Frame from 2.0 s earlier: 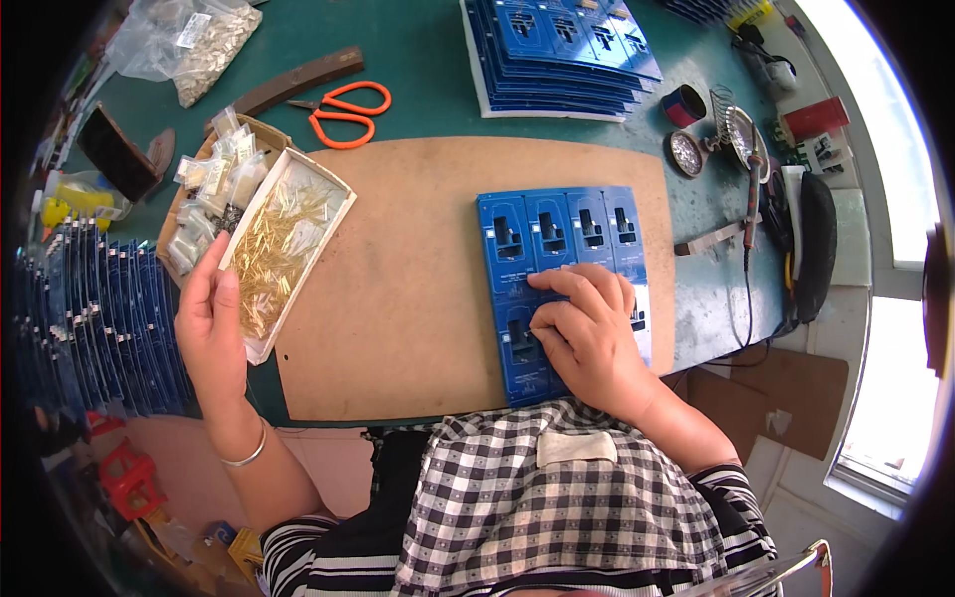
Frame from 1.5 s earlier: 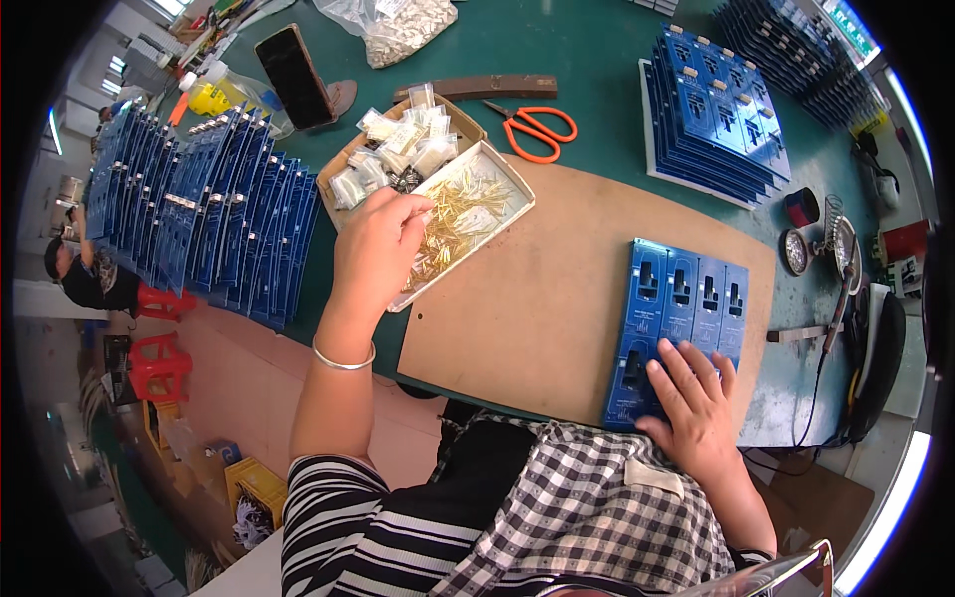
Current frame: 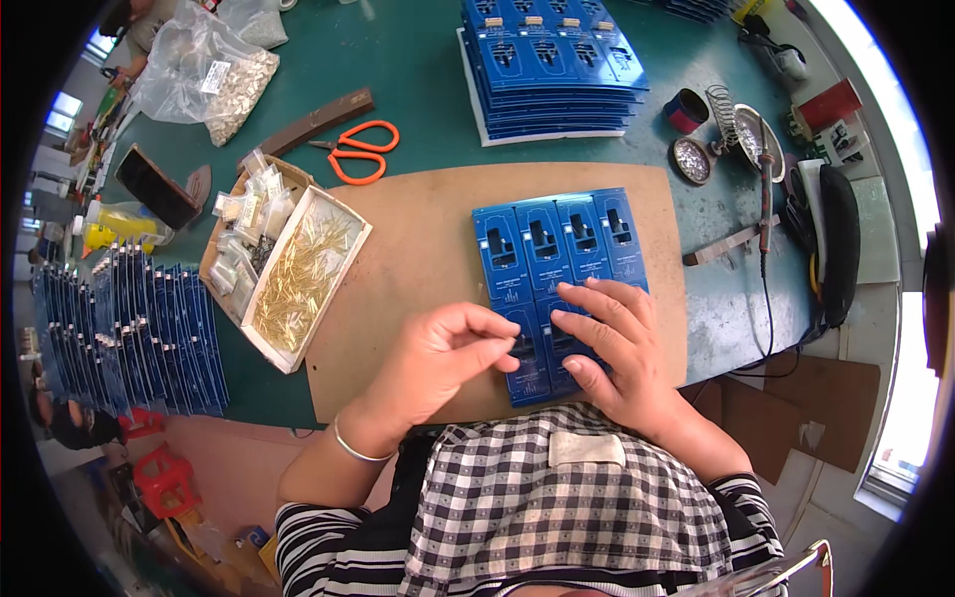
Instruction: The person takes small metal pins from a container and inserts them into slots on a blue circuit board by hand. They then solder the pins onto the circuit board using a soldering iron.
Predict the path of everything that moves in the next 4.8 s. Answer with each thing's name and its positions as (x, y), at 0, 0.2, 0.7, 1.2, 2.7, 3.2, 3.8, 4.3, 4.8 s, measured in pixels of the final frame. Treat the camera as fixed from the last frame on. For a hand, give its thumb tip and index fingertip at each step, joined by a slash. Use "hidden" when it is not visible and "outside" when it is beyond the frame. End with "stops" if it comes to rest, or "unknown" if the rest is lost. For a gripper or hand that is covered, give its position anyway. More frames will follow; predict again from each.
small gold metal pins: (515, 340) (537, 347) (544, 340) (547, 341) (513, 329) (529, 343) (532, 341) (540, 337) (524, 333)
left hand: (501, 343)/(512, 330) (529, 350)/(540, 331) (533, 349)/(542, 315) (534, 350)/(544, 313) (499, 331)/(505, 326) (518, 340)/(524, 337) (521, 337)/(529, 333) (527, 340)/(533, 339) (511, 336)/(517, 331)
right hand: (558, 367)/(555, 317) (569, 352)/(564, 326) (556, 350)/(556, 337) (561, 349)/(562, 336) (573, 332)/(573, 322) (539, 358)/(545, 341) (543, 351)/(543, 344) (549, 343)/(551, 334) (576, 328)/(578, 316)

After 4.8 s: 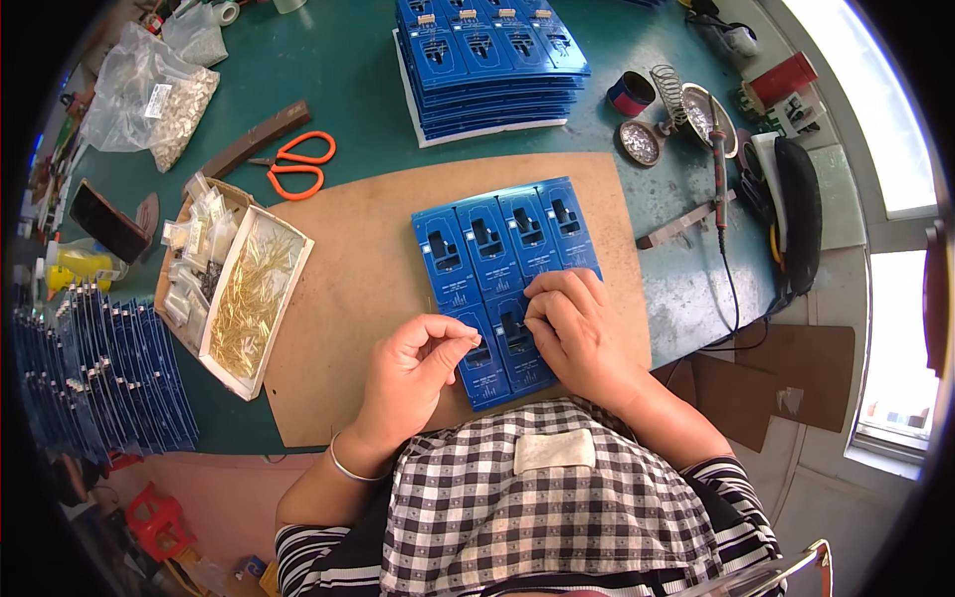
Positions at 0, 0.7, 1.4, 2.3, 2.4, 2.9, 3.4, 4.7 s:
small gold metal pins: (479, 336) (481, 341) (509, 346) (497, 348) stops
left hand: (467, 340)/(472, 334) (469, 339)/(467, 335) (502, 350)/(494, 344) (488, 348)/(482, 346) stops
right hand: (533, 325)/(534, 312) (528, 332)/(527, 315) (519, 354)/(518, 346) (571, 316)/(577, 312) (571, 317)/(577, 313) (574, 316)/(577, 310) (568, 316)/(570, 310) (558, 322)/(559, 309)

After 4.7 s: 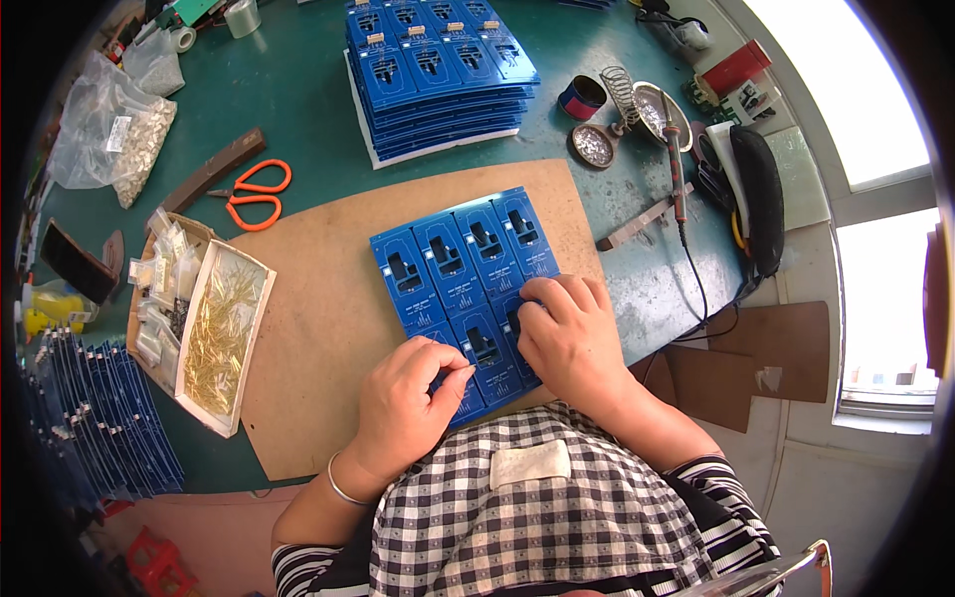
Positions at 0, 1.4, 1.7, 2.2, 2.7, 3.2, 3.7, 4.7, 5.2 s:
small gold metal pins: hidden hidden hidden hidden hidden hidden hidden (237, 333) (475, 355)
left hand: (464, 368)/(455, 367) (466, 387)/(468, 377) (460, 382)/(462, 372) (460, 386)/(463, 378) (498, 370)/(493, 372) (200, 331)/(197, 315) (203, 329)/(199, 324) (223, 333)/(219, 315) (465, 365)/(473, 346)
right hand: (526, 331)/(526, 319) (523, 367)/(525, 316) (523, 366)/(521, 318) (540, 365)/(542, 305) (510, 384)/(508, 360) (587, 295)/(589, 292) (566, 309)/(566, 305) (573, 323)/(562, 299) (563, 330)/(558, 298)

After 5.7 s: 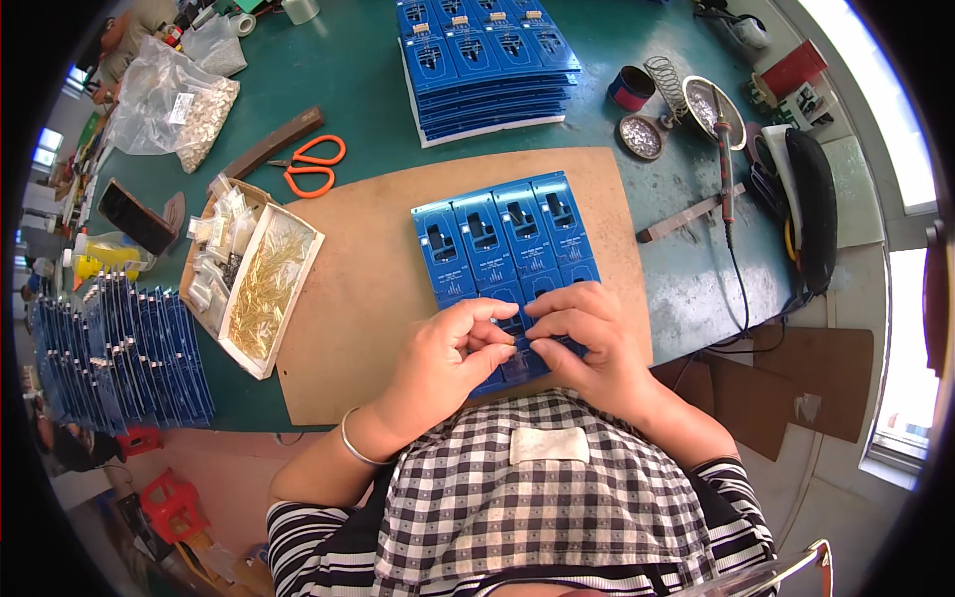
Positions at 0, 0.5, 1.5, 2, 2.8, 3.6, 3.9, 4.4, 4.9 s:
left hand: (502, 350)/(508, 308) (514, 348)/(529, 313) (492, 344)/(500, 331) stops
right hand: (535, 349)/(535, 336) (542, 342)/(546, 339) (600, 297)/(605, 291) (604, 296)/(607, 290) (603, 298)/(606, 291) (602, 301)/(598, 286) (594, 302)/(596, 296) (603, 300)/(602, 293) (606, 315)/(609, 311)

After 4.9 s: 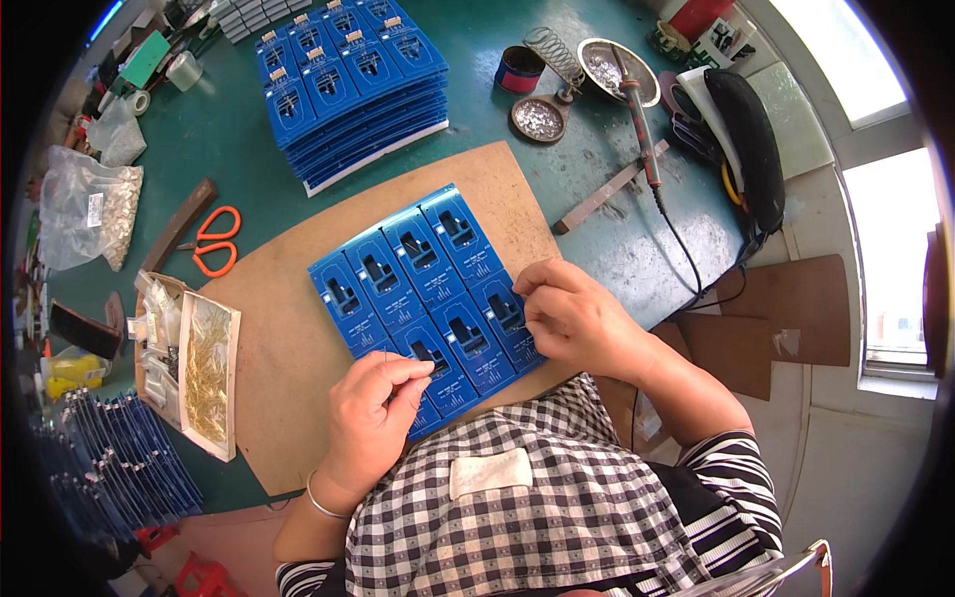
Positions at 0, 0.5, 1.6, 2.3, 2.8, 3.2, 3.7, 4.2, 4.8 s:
small gold metal pins: (433, 373) (458, 374) (480, 374) (454, 375) (475, 380) hidden hidden hidden hidden
left hand: (422, 381)/(423, 368) (444, 382)/(447, 365) (469, 381)/(470, 378) (446, 380)/(442, 375) (469, 390)/(467, 385) (468, 472)/(472, 467) (450, 470)/(461, 465) (456, 356)/(463, 348) (464, 353)/(465, 346)
right hand: (536, 321)/(537, 316) (536, 336)/(533, 324) (489, 376)/(490, 369) (500, 347)/(499, 340) (489, 386)/(482, 373) (531, 322)/(531, 316) (525, 323)/(529, 317) (526, 332)/(522, 322) (519, 325)/(522, 319)

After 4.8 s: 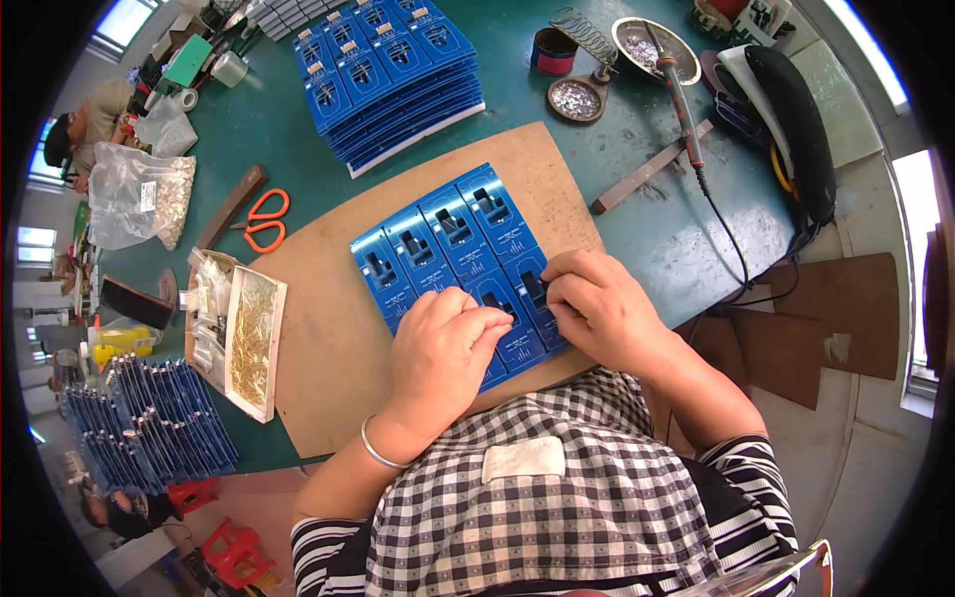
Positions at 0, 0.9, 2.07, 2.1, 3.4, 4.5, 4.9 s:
small gold metal pins: hidden hidden hidden hidden (239, 318) (456, 366) (438, 363)
left hand: (500, 330)/(500, 323) (496, 351)/(507, 320) (265, 315)/(261, 305) (260, 313)/(255, 303) (232, 321)/(229, 304) (445, 377)/(448, 347) (430, 370)/(431, 361)
right hand: (556, 305)/(559, 299) (559, 309)/(557, 300) (573, 340)/(574, 277) (572, 340)/(574, 277) (549, 362)/(534, 317) (473, 372)/(459, 357) (493, 343)/(489, 335)

